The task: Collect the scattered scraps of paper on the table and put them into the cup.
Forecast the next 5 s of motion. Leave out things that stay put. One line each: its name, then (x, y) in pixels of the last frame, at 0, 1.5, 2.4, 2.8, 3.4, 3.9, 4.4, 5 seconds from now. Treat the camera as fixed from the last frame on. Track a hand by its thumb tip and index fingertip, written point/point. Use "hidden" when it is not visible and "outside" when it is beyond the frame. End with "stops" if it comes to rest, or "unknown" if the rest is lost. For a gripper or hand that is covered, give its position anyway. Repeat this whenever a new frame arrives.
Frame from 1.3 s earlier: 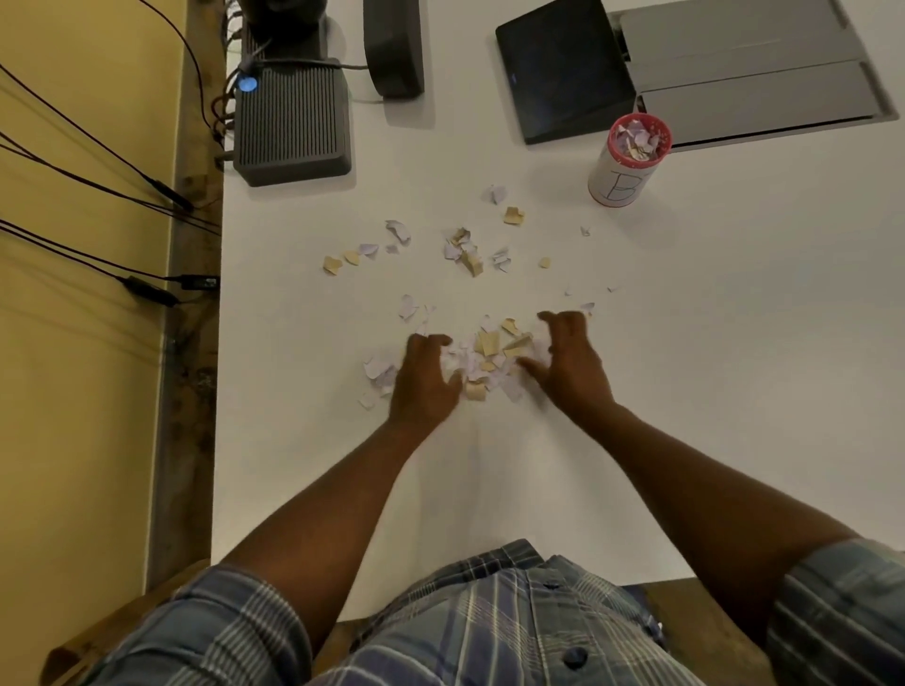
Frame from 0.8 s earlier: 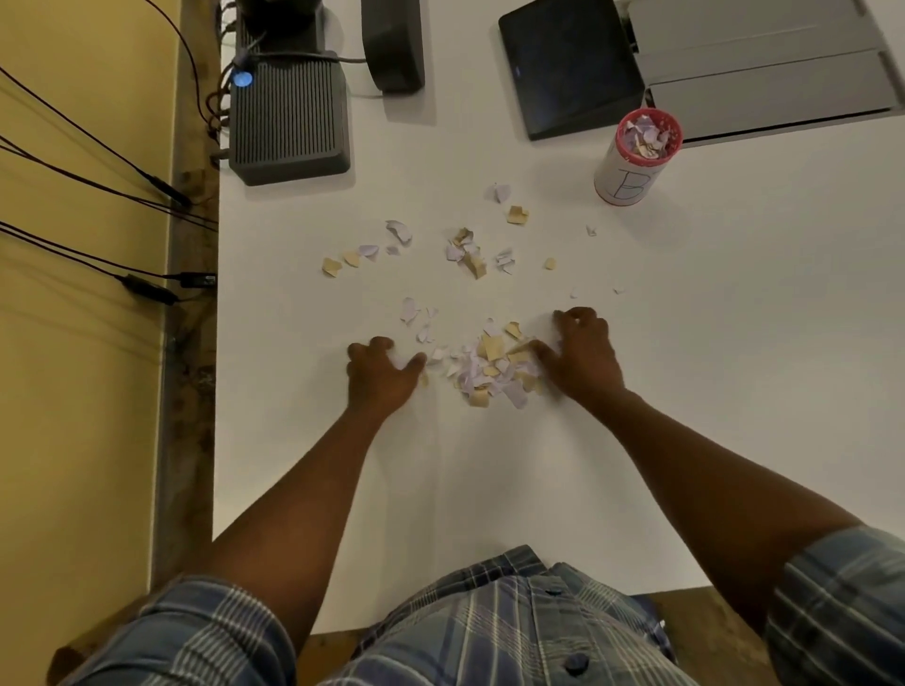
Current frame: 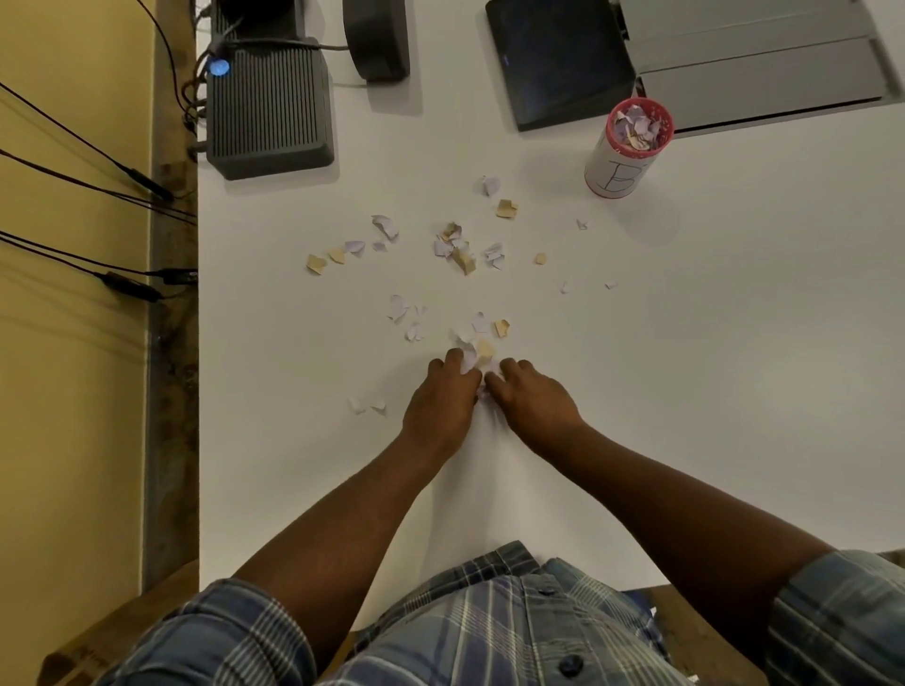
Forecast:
bunch of white and yellow paper scraps: (467, 354) (473, 292) (509, 228) (636, 117) hidden hidden hidden hidden
bunch of white and yellow paper scraps: (489, 365) hidden (639, 126) hidden hidden hidden hidden hidden
long tan paper scrap: hidden (488, 267) (533, 207) (655, 107) (650, 165) (647, 195) stops
left hand: (481, 373)/(469, 359) (474, 292)/(471, 291) (510, 233)/(511, 229) (629, 117)/(617, 117) unknown
right hand: (501, 392)/(493, 373) (629, 146)/(646, 116) (669, 105)/(662, 103) (589, 275)/(620, 246) (586, 303)/(625, 267) unknown

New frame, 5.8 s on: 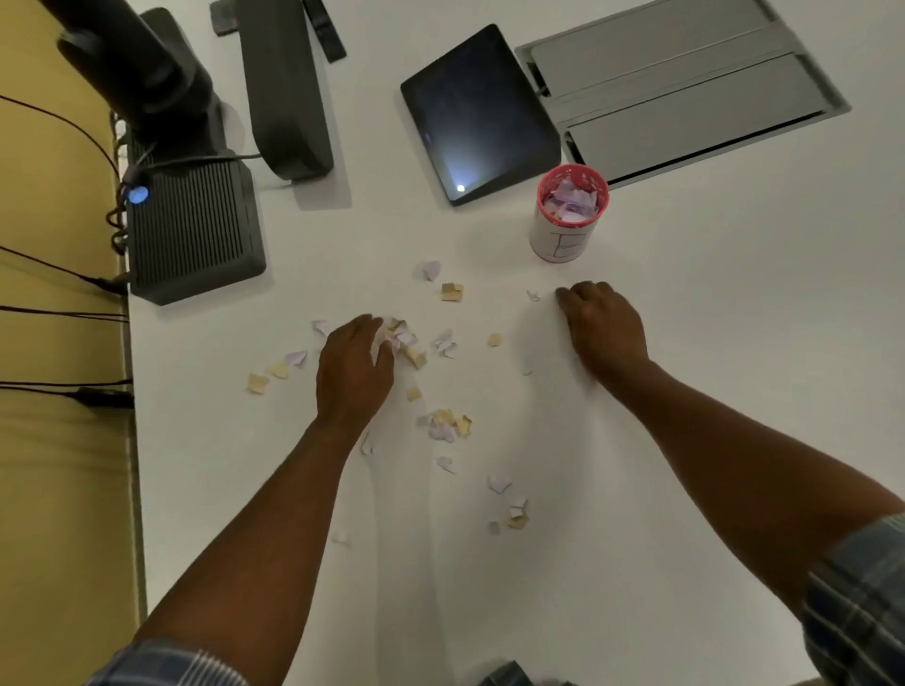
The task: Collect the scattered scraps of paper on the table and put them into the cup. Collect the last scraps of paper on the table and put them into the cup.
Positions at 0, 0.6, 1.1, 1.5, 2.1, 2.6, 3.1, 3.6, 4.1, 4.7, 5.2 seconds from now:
bunch of white and tan paper scraps: (400, 341) (401, 343) (395, 379) (390, 410) (382, 429) (393, 444) (411, 426) (394, 438) (401, 425) (493, 297) (591, 202)
clump of yellow and lilac paper scraps: (447, 424) (447, 424) (447, 424) (444, 425) (459, 423) (472, 423) (576, 191) (574, 199) (573, 207) hidden hidden
left hand: (389, 345)/(376, 321) (407, 350)/(382, 324) (417, 363)/(420, 359) (390, 411)/(392, 396) (386, 429)/(368, 398) (388, 443)/(390, 455) (409, 415)/(413, 415) (390, 430)/(402, 434) (397, 415)/(403, 417) (493, 289)/(501, 292) (588, 201)/(577, 175)
right hand: (575, 313)/(568, 292) (482, 269)/(467, 260) (445, 300)/(439, 294) (448, 394)/(439, 367) (438, 455)/(425, 436) (480, 420)/(467, 418) (583, 183)/(581, 188) (560, 213)/(571, 182) (564, 201)/(561, 174) (599, 276)/(595, 261) (545, 392)/(572, 343)

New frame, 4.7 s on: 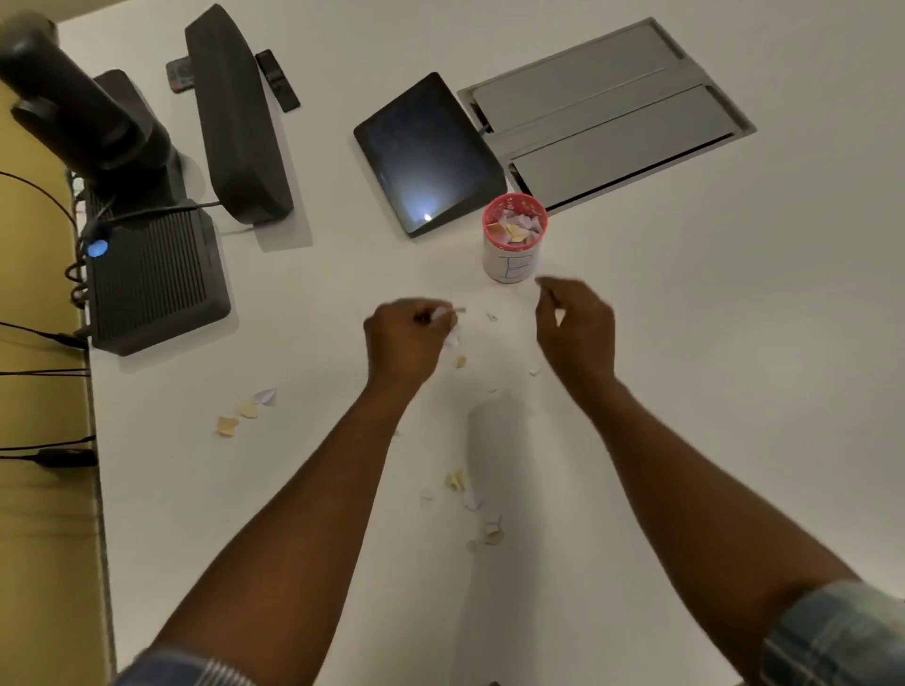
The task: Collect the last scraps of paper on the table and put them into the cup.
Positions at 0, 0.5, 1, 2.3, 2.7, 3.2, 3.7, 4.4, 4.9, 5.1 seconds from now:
bunch of white and tan paper scraps: (448, 321) (533, 226) hidden hidden hidden hidden hidden hidden hidden hidden
group of yellow and white paper scraps: (247, 412) hidden hidden (251, 407) (312, 380) (350, 419) (391, 462) (411, 307) (487, 219) hidden
small clump of paper scraps: (377, 350) (377, 350) (377, 350) (377, 350) (377, 350) (389, 378) (468, 389) (496, 295) (518, 222) hidden
left hand: (448, 314)/(456, 316) (531, 226)/(519, 203) (521, 221)/(513, 216) (248, 412)/(217, 402) (320, 385)/(304, 374) (400, 421)/(386, 411) (377, 461)/(385, 469) (418, 303)/(420, 304) (481, 218)/(485, 221) (521, 224)/(512, 201)
right hand: (546, 293)/(542, 280) (510, 407)/(531, 357) (510, 406)/(531, 360) (495, 352)/(506, 324) (428, 347)/(442, 321) (403, 375)/(398, 375) (478, 386)/(469, 385) (503, 238)/(509, 194) (538, 210)/(527, 206) (589, 242)/(568, 236)

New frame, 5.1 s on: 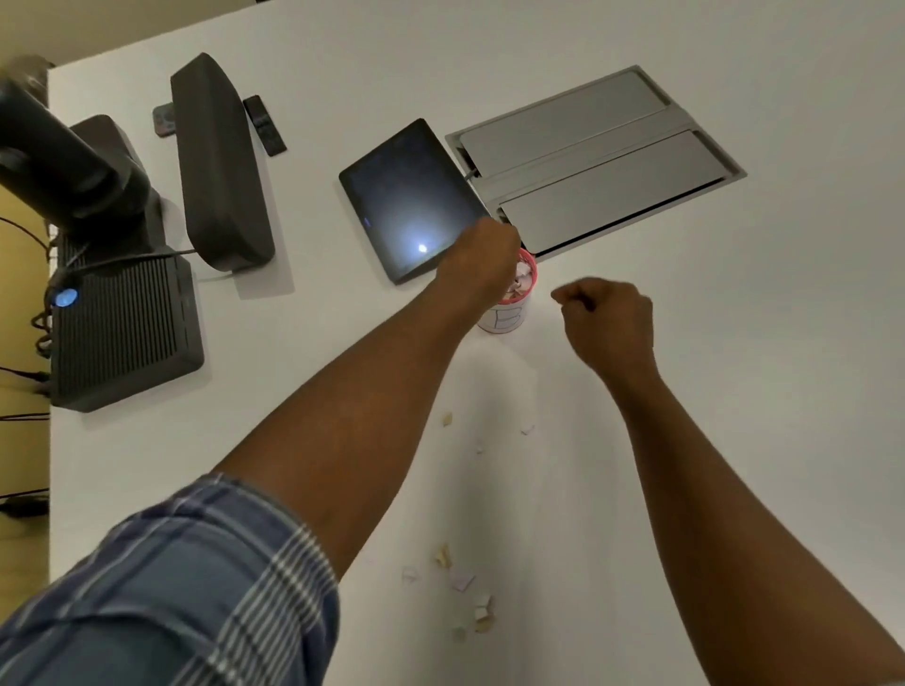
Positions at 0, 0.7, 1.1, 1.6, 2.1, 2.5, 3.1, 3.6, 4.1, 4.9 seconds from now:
bunch of small paper scraps: (482, 614) (482, 614) (482, 614) (482, 614) (435, 550) (406, 526) (432, 525) (455, 524) (500, 273) (494, 272)
pinch of white paper scraps: (266, 677) (266, 677) (266, 677) (266, 677) (302, 596) (335, 557) hidden hidden (375, 537) (409, 381)
left hand: (508, 276)/(499, 252) (447, 290)/(451, 268) (304, 544)/(293, 503) outside (313, 608)/(284, 563) (331, 573)/(308, 530) (363, 588)/(367, 573) (352, 583)/(365, 586) (373, 536)/(371, 526) (408, 382)/(402, 370)
right hand: (579, 299)/(557, 292) (525, 439)/(530, 407) (493, 502)/(489, 485) (467, 668)/(505, 551) (432, 576)/(434, 534) (411, 538)/(408, 505) (431, 598)/(423, 586) (449, 515)/(446, 507) (502, 266)/(498, 256) (493, 265)/(484, 243)

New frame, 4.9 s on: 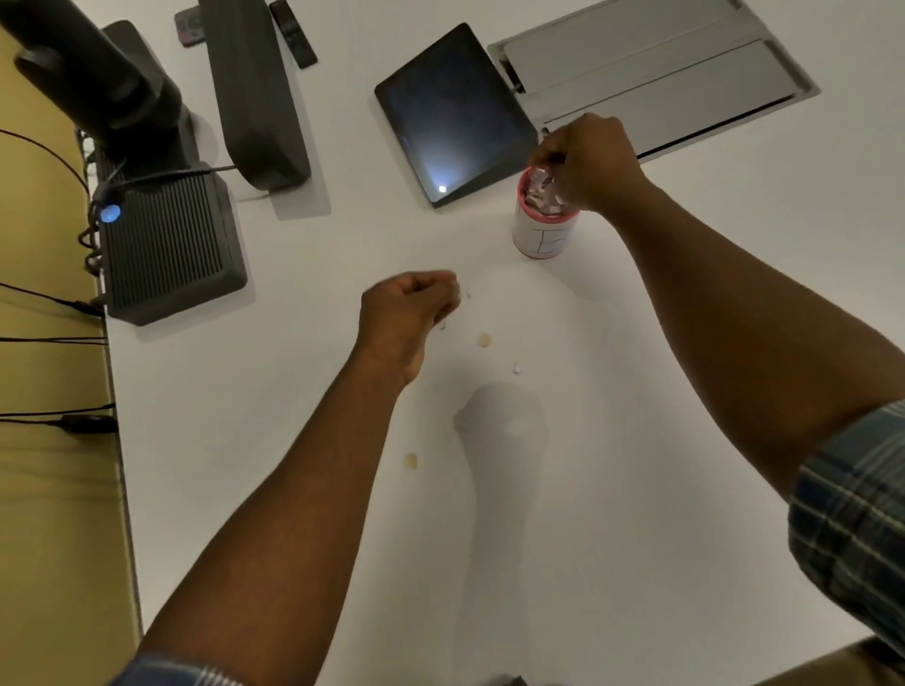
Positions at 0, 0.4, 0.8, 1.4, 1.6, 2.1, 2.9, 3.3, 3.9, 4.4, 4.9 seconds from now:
pinch of white paper scraps: (460, 293) (548, 179) hidden hidden hidden hidden hidden hidden hidden hidden hidden
small yellow paper scrap: (484, 339) (484, 339) (484, 339) (488, 341) hidden hidden hidden (491, 418) (518, 369) (583, 186) hidden
left hand: (457, 295)/(454, 281) (540, 184)/(539, 178) (569, 194)/(567, 183) (389, 300)/(402, 285) (432, 334)/(449, 316) (422, 462)/(420, 437) (408, 463)/(413, 460) (402, 459)/(409, 449) (411, 443)/(413, 439) (489, 230)/(491, 227) (541, 175)/(545, 193)
right hand: (545, 180)/(535, 157) (612, 191)/(596, 175) (590, 316)/(568, 302) (501, 350)/(490, 321) (479, 353)/(481, 349) (479, 436)/(475, 412) (466, 426)/(454, 421) (490, 414)/(490, 406) (517, 373)/(514, 362) (585, 176)/(582, 165) (554, 178)/(547, 169)

